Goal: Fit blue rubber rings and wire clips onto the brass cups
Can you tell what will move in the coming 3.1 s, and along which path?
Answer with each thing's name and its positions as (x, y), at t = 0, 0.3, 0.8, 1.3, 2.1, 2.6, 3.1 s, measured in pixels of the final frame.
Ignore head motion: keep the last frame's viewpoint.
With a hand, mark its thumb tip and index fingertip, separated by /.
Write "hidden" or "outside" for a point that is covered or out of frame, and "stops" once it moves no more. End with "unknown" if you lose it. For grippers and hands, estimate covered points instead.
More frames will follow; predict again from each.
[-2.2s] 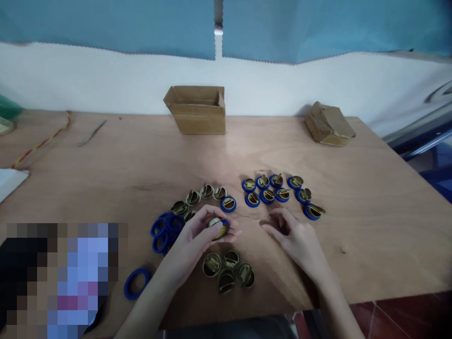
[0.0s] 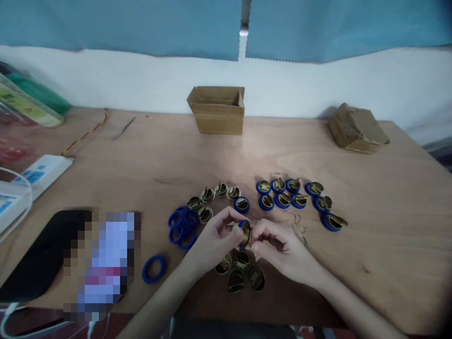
brass cup with blue rubber ring: (244, 232) (242, 229) (247, 235) (249, 240) (250, 245) (250, 238) (248, 226)
left hand: (250, 226)/(245, 226) (251, 229)/(247, 227) (245, 232)/(247, 231) (246, 241)/(251, 239) (248, 246)/(259, 243) (245, 241)/(251, 234) (249, 233)/(248, 216)
right hand: (250, 243)/(255, 249) (248, 239)/(253, 247) (251, 245)/(248, 252) (258, 251)/(247, 250) (252, 258)/(250, 261) (260, 237)/(267, 242) (265, 222)/(265, 221)

